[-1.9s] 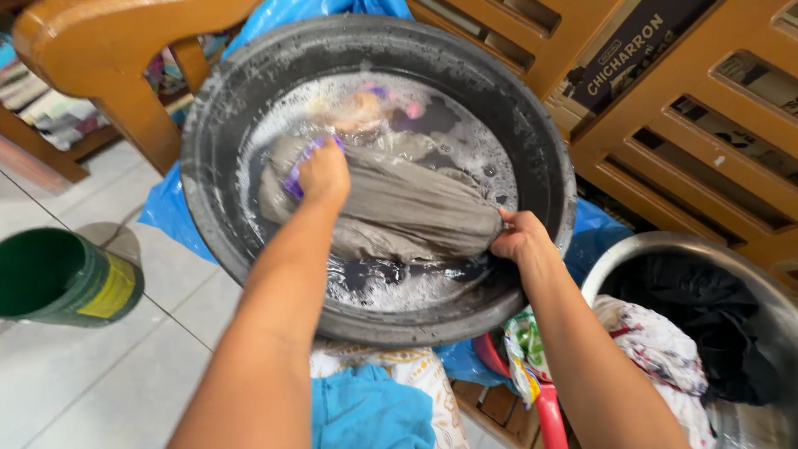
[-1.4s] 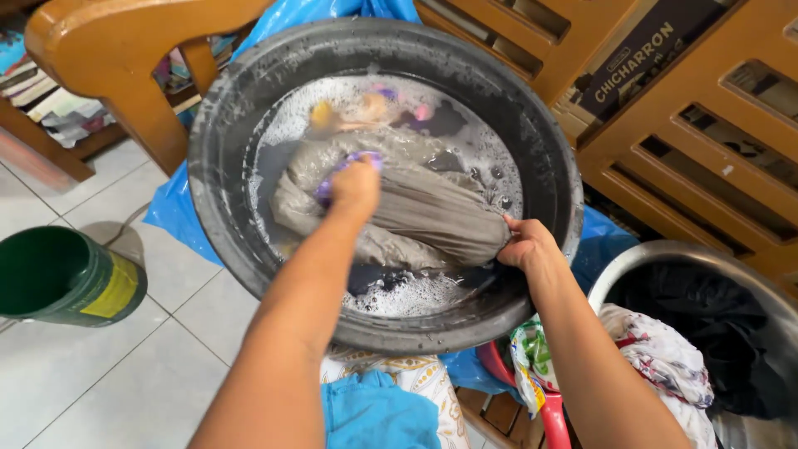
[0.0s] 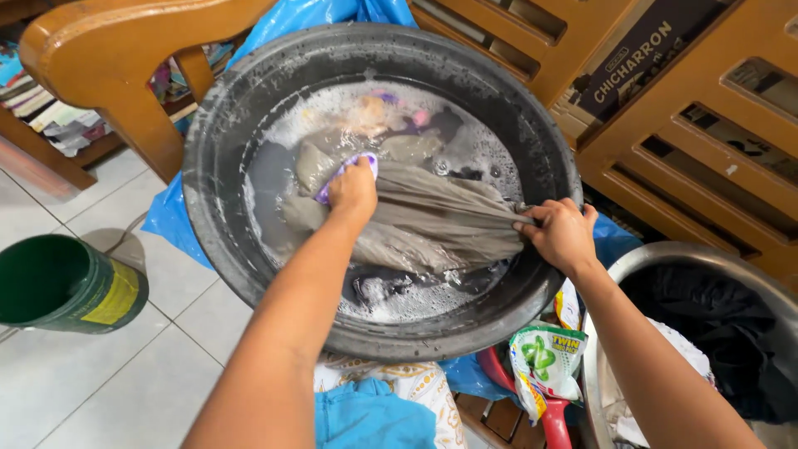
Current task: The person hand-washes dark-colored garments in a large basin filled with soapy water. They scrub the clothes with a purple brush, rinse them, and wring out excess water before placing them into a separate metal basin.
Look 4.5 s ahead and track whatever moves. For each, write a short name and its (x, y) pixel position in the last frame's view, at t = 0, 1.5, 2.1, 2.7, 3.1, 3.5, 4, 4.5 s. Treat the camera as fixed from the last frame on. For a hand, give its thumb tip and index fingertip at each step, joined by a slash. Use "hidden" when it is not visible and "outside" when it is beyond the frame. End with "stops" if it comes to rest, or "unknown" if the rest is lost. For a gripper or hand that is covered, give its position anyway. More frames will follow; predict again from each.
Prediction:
purple scrub brush: (344, 177) (332, 146) (283, 156) (283, 77) (319, 86) (505, 199) (481, 195) (350, 116)
gray garment: (405, 215) (400, 204) (411, 213) (420, 202) (430, 200) (418, 193) (405, 189) (429, 202)
left hand: (379, 181)/(375, 170) (348, 150)/(315, 108) (318, 189)/(331, 159) (315, 118)/(302, 106) (364, 106)/(352, 97) (505, 211)/(504, 185) (450, 197)/(449, 187) (371, 133)/(367, 91)
right hand: (519, 227)/(521, 219) (461, 206)/(459, 194) (499, 261)/(503, 262) (546, 206)/(544, 201) (523, 236)/(527, 229) (506, 248)/(516, 243) (513, 244)/(516, 242) (499, 240)/(517, 232)

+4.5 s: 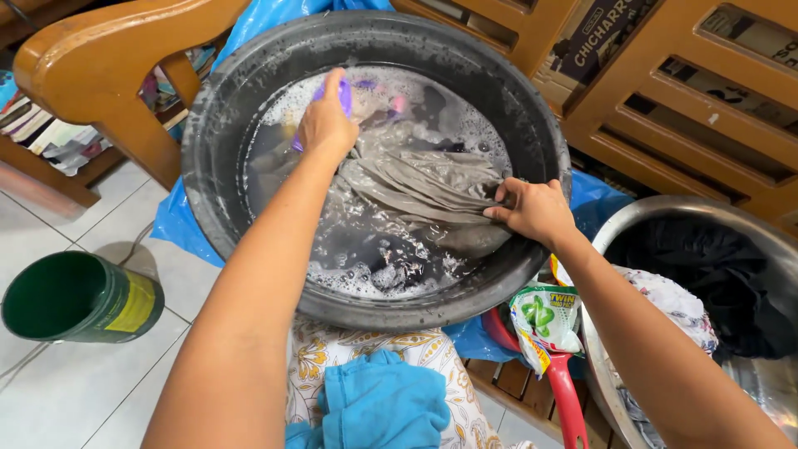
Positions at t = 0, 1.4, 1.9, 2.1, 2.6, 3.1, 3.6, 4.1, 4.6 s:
purple scrub brush: (328, 110) (267, 169) (330, 173) (493, 185) (501, 181) (489, 169) (477, 162) (450, 150) (339, 112)
gray garment: (415, 185) (395, 186) (409, 189) (398, 187) (388, 184) (383, 178) (381, 180) (381, 181) (396, 183)
left hand: (351, 123)/(342, 83) (294, 206)/(310, 194) (361, 172)/(361, 149) (476, 184)/(472, 172) (477, 169)/(472, 167) (473, 168)/(462, 166) (470, 173)/(462, 166) (441, 144)/(450, 167) (350, 137)/(328, 116)
right hand: (488, 213)/(504, 203) (505, 233)/(510, 230) (510, 195)/(520, 197) (516, 205)/(525, 204) (515, 204)/(522, 203) (513, 206)/(519, 205) (512, 204)/(520, 204) (513, 205)/(521, 206) (508, 203)/(518, 200)

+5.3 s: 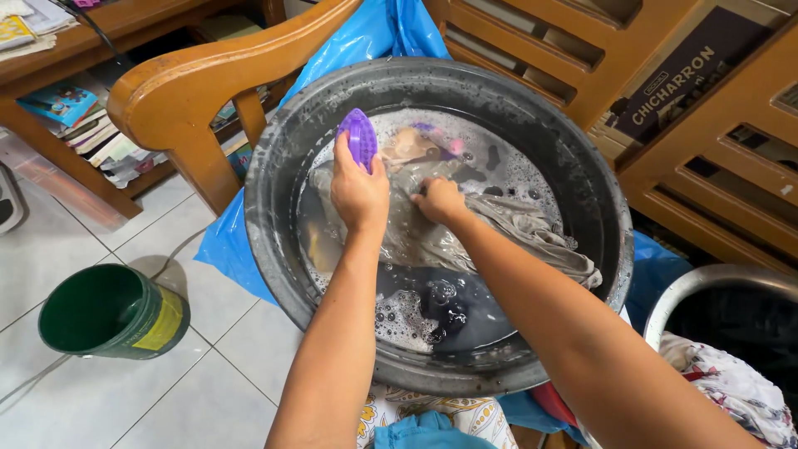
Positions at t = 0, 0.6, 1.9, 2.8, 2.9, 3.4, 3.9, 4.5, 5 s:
purple scrub brush: (359, 141) (363, 140) (445, 208) (393, 211) (391, 213) (428, 196) (446, 186) (408, 203) (444, 180)
gray garment: (443, 231) (444, 227) (496, 240) (497, 234) (495, 232) (503, 239) (507, 236) (502, 237) (487, 248)
left hand: (377, 156)/(343, 129) (382, 155)/(346, 130) (451, 218)/(444, 199) (392, 216)/(389, 213) (389, 214)/(388, 210) (467, 172)/(441, 189) (472, 163)/(445, 182) (420, 208)/(402, 209) (471, 164)/(448, 182)
right hand: (416, 194)/(420, 186) (424, 186)/(428, 177) (567, 262)/(569, 257) (444, 232)/(439, 201) (445, 240)/(445, 207) (465, 182)/(446, 184) (467, 169)/(447, 171) (439, 228)/(445, 223) (468, 166)/(456, 166)

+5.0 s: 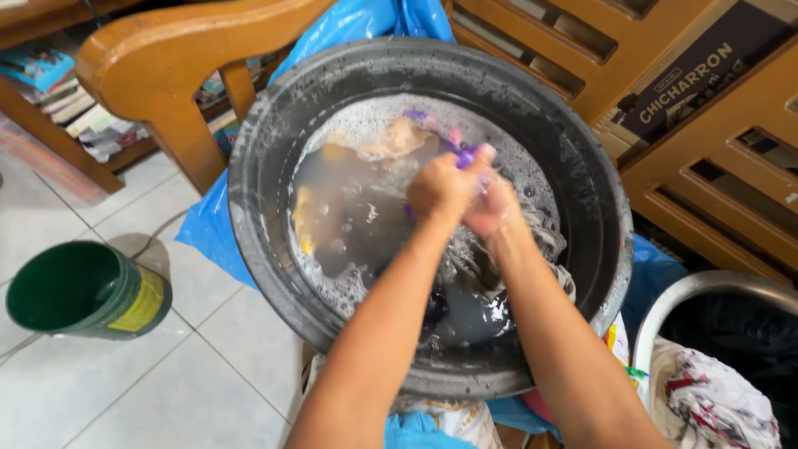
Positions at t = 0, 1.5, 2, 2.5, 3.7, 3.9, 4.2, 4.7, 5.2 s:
purple scrub brush: (449, 172) (432, 184) (466, 171) (451, 165) (468, 170) (438, 169) (462, 167) (410, 196) (465, 176)
gray garment: (489, 247) (504, 244) (500, 248) (480, 243) (497, 245) (476, 245) (476, 252) (504, 241) (484, 258)
left hand: (480, 157)/(453, 174) (452, 171)/(435, 187) (486, 154)/(458, 170) (466, 154)/(446, 171) (491, 156)/(461, 168) (473, 146)/(452, 171) (487, 155)/(460, 165) (422, 203)/(402, 201) (487, 160)/(460, 171)
right hand: (475, 159)/(463, 159) (459, 183)/(434, 190) (474, 153)/(443, 158) (478, 158)/(454, 152) (486, 152)/(442, 163) (484, 156)/(452, 154) (474, 146)/(448, 160) (431, 216)/(441, 216) (477, 153)/(456, 160)

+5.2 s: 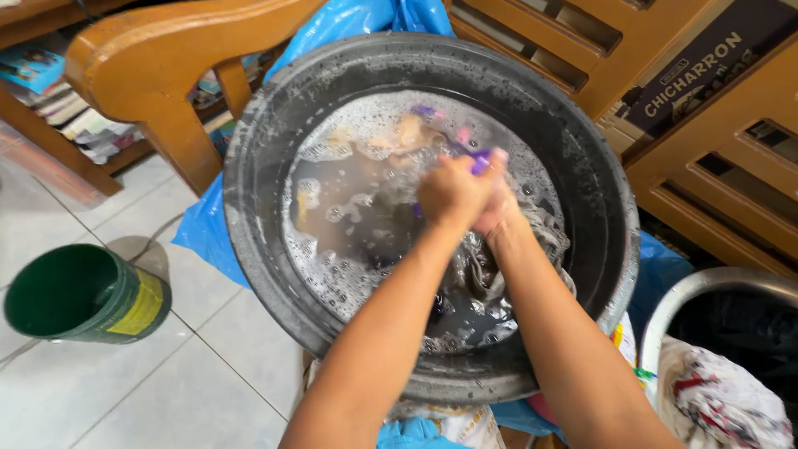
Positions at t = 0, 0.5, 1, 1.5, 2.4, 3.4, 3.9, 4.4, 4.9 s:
purple scrub brush: (464, 172) (442, 162) (425, 161) (397, 198) (437, 164) (413, 180) (442, 173) (473, 163) (455, 155)
gray garment: (484, 256) (471, 244) (473, 213) (502, 235) (473, 239) (492, 241) (475, 246) (487, 247) (472, 239)
left hand: (485, 155)/(459, 167) (466, 142)/(454, 161) (435, 145)/(420, 166) (419, 193)/(394, 194) (468, 143)/(443, 172) (424, 177)/(405, 179) (452, 165)/(433, 180) (491, 146)/(461, 161) (480, 144)/(453, 165)
right hand: (476, 148)/(454, 156) (488, 146)/(460, 143) (508, 147)/(482, 146) (433, 205)/(438, 202) (488, 151)/(452, 155) (437, 185)/(430, 187) (462, 169)/(435, 181) (488, 141)/(440, 158) (480, 150)/(448, 149)

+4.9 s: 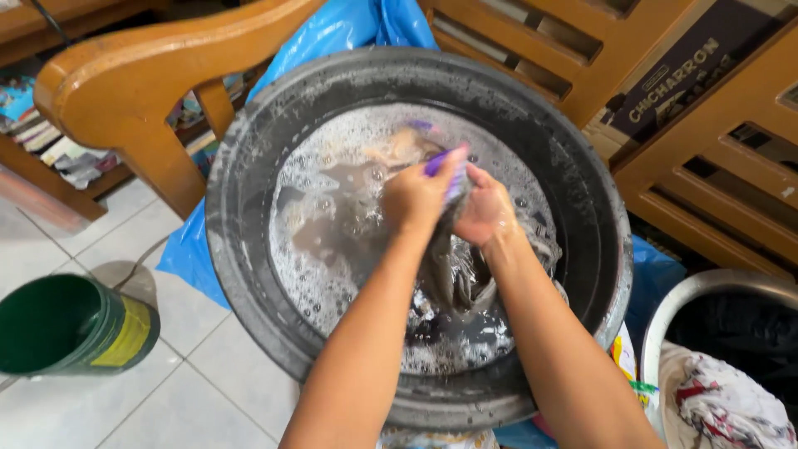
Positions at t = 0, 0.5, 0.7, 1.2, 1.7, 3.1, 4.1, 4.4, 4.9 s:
purple scrub brush: (441, 172) (413, 173) (410, 201) (422, 191) (456, 184) (458, 187) (415, 180) (406, 199) (446, 177)
gray garment: (464, 256) (459, 233) (496, 252) (457, 261) (479, 266) (496, 251) (461, 238) (489, 243) (464, 252)
left hand: (466, 160)/(440, 182) (434, 165)/(415, 186) (425, 200)/(404, 202) (434, 178)/(423, 201) (473, 164)/(445, 183) (470, 176)/(444, 190) (441, 170)/(416, 191) (418, 208)/(397, 210) (459, 201)/(454, 182)
right hand: (467, 165)/(435, 166) (489, 160)/(448, 166) (427, 218)/(430, 200) (452, 181)/(434, 195) (465, 162)/(429, 178) (457, 172)/(428, 181) (488, 169)/(457, 172) (428, 235)/(427, 222) (466, 165)/(457, 183)

